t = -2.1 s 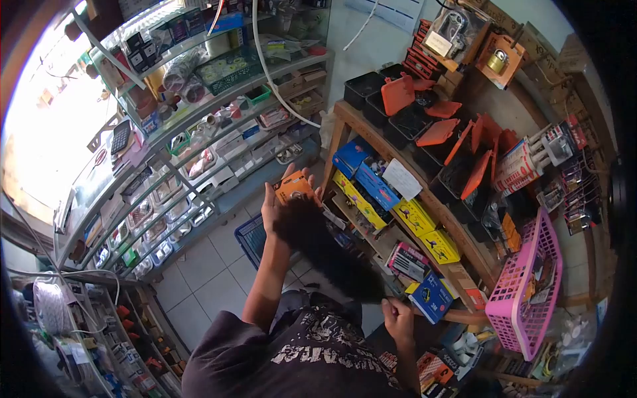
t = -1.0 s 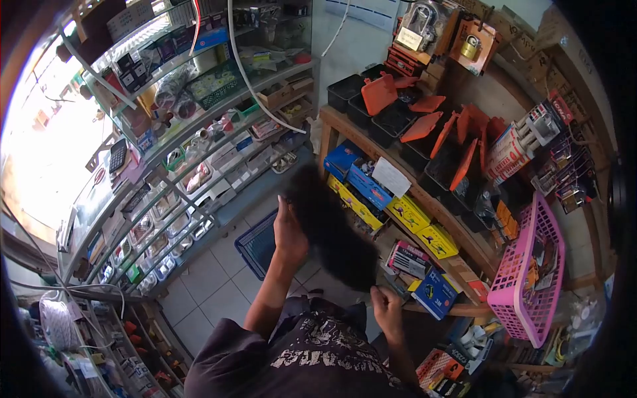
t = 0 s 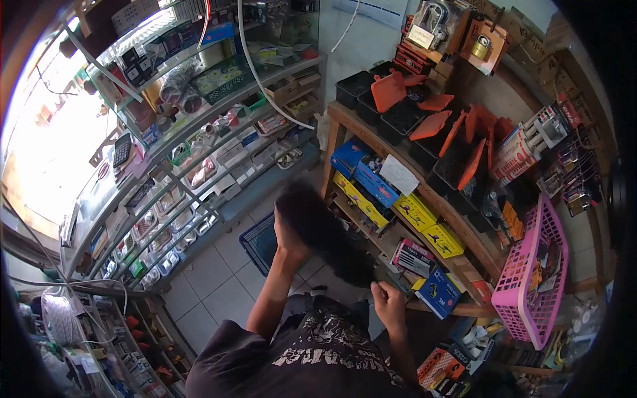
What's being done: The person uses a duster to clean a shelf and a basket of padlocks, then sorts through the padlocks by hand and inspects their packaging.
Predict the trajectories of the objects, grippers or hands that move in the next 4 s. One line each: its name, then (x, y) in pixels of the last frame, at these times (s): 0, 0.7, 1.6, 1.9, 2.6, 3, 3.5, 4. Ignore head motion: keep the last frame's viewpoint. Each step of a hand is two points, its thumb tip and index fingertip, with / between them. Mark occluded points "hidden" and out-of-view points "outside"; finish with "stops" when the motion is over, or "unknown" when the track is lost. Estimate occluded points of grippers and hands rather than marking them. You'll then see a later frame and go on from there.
black-blue feather duster: (326, 235) (336, 236) (428, 242) (548, 283) (546, 277) stops
brass padlock on orange card: hidden hidden (316, 217) (326, 220) (340, 232) (417, 197) (494, 31) (482, 50)
left hand: (303, 204)/(315, 188) (272, 197)/(318, 187) (283, 194)/(322, 192) (299, 192)/(334, 193) (325, 203)/(346, 206) (435, 187)/(418, 148) (502, 41)/(469, 10) (477, 66)/(464, 32)
right hand: (372, 286)/(378, 296) (372, 292)/(374, 300) (454, 313)/(449, 319) (534, 350)/(525, 364) (531, 282)/(538, 271) (412, 209)/(423, 202) (498, 40)/(483, 48) (480, 56)/(469, 66)

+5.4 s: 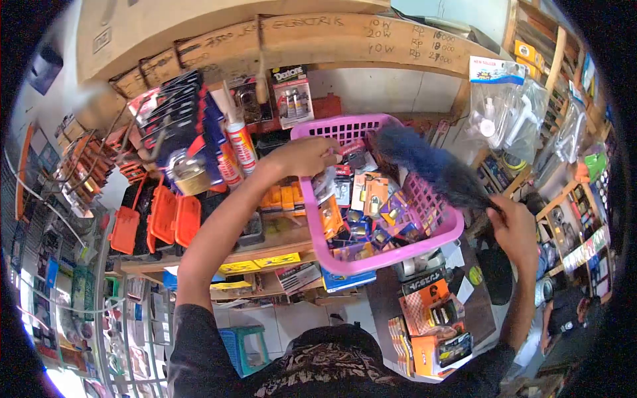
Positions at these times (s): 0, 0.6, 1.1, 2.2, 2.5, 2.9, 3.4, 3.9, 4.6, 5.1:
black-blue feather duster: (434, 167) (470, 194) (464, 194) (463, 203) (465, 199) (478, 180) (383, 214) (226, 287) (217, 306) (219, 310)
silver padlock on orange card: hidden (378, 151) (372, 146) (376, 128) (348, 124) (308, 207) (187, 290) (171, 334) (161, 318) (155, 307)
left hand: (337, 160)/(336, 152) (364, 160)/(374, 143) (365, 150)/(363, 130) (371, 121)/(365, 128) (332, 107)/(341, 105) (281, 182)/(314, 174) (154, 271)/(184, 255) (134, 318)/(172, 296) (143, 312)/(161, 290) (139, 308)/(156, 286)
right hand: (493, 212)/(493, 200) (516, 237)/(515, 228) (509, 236)/(510, 230) (504, 239)/(504, 237) (502, 244)/(504, 237) (511, 267)/(511, 253) (438, 297)/(439, 307) (288, 319)/(301, 322) (274, 342)/(282, 343) (269, 352)/(281, 357)

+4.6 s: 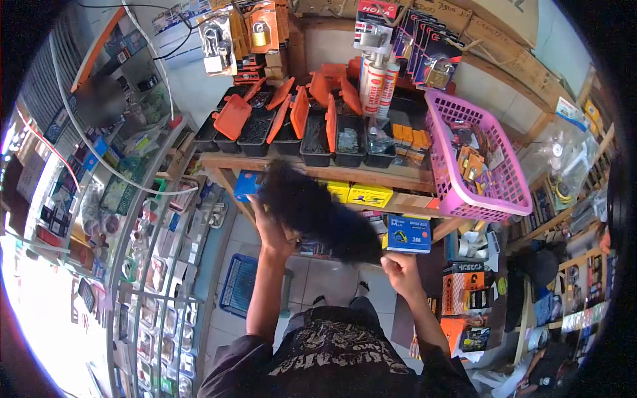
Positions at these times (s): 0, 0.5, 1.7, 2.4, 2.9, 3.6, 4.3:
black-blue feather duster: (321, 216) (316, 222) (306, 216) (312, 215) (325, 225) (271, 233) (279, 254)
silver padlock on orange card: (276, 203) (268, 192) (261, 223) (283, 222) (285, 240) (269, 229) (250, 216)
left hand: (250, 193)/(283, 175) (244, 189)/(276, 170) (236, 205)/(264, 189) (264, 206)/(283, 196) (262, 203)/(293, 194) (251, 215)/(261, 195) (229, 228)/(253, 204)
right hand: (382, 260)/(385, 264) (367, 272)/(374, 281) (365, 259)/(375, 270) (369, 253)/(377, 261) (393, 248)/(401, 256) (327, 273)/(341, 280) (345, 276)/(353, 282)

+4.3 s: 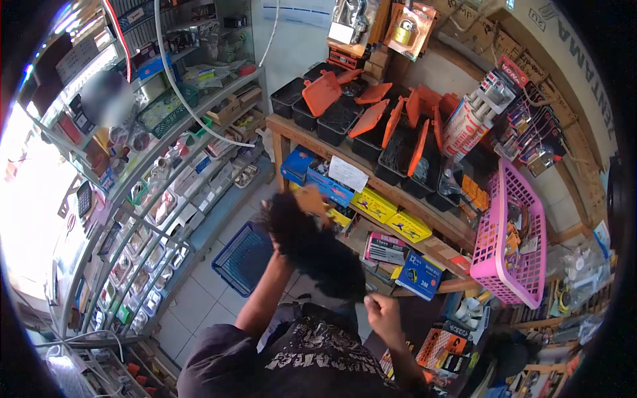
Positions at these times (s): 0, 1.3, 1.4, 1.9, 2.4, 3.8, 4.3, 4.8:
black-blue feather duster: (317, 251) (324, 260) (333, 271) (527, 256) (515, 229) (520, 235) stops
silver padlock on orange card: (312, 203) (281, 199) (271, 200) (306, 208) (346, 219) (399, 17) outside outside
left hand: (285, 206)/(315, 191) (244, 185)/(284, 172) (233, 189)/(271, 176) (277, 184)/(301, 178) (336, 192)/(347, 190) (373, 7)/(378, 35) outside outside/(311, 3)
right hand: (366, 297)/(369, 305) (355, 312)/(360, 322) (377, 318)/(380, 326) (532, 313)/(533, 314) (536, 233)/(543, 229) (419, 19)/(406, 39) outside/(350, 8) outside/(333, 3)

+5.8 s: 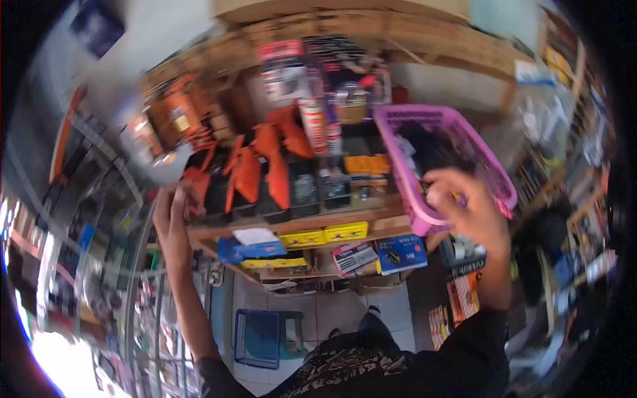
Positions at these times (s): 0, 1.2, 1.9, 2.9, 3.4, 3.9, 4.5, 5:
black-blue feather duster: (438, 154) (505, 147) (509, 153) (507, 160) (512, 166) (509, 167) (509, 173) (516, 165)
small brass padlock on orange card: hidden (463, 123) (463, 123) (463, 123) (460, 124) (457, 124) (451, 154) (449, 125)
padlock pack with white card back: hidden (470, 150) (472, 163) (465, 153) stops
left hand: (180, 190)/(190, 186) (449, 135)/(459, 132) (470, 155)/(469, 153) (447, 132)/(445, 130) (448, 136)/(451, 136) (454, 119)/(457, 119) (449, 169)/(441, 160) (450, 120)/(443, 124)
right hand: (432, 201)/(430, 181) (544, 195)/(542, 179) (543, 203)/(542, 189) (542, 214)/(541, 201) (541, 222)/(541, 211) (539, 225)/(539, 216) (538, 230)/(537, 221) (543, 231)/(542, 223)

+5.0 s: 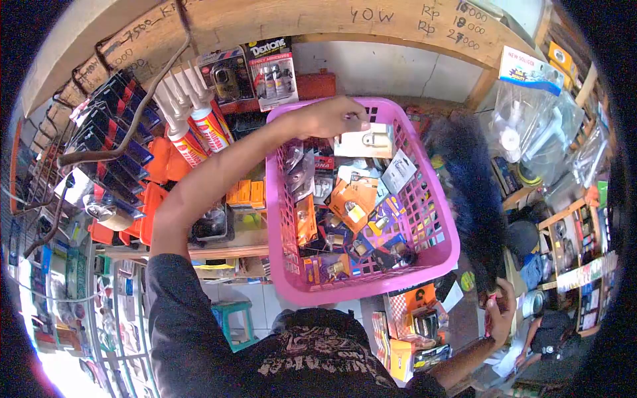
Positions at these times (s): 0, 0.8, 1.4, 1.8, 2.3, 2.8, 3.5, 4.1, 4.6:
black-blue feather duster: (475, 199) (470, 200) (476, 213) (475, 210) (483, 220) (214, 326) (167, 288) (173, 293) (177, 305)
small brass padlock on orange card: (364, 141) (374, 212) (386, 217) stops
brass padlock on orange card: (351, 206) (351, 206) (353, 206) (349, 196) (231, 252) (217, 283) (192, 292) (168, 300) (169, 269)
left hand: (370, 131)/(363, 134) (385, 203)/(381, 188) (348, 197)/(360, 186) (338, 191)/(343, 180) (199, 237)/(210, 224) (185, 286)/(192, 279) (134, 295)/(147, 279) (112, 295)/(130, 270) (124, 299)/(134, 275)
right hand: (490, 300)/(495, 281) (476, 311)/(486, 288) (478, 313)/(485, 292) (476, 309)/(485, 288) (454, 339)/(473, 307) (303, 356)/(290, 338) (227, 326)/(232, 329) (235, 326)/(239, 331) (239, 331)/(246, 337)

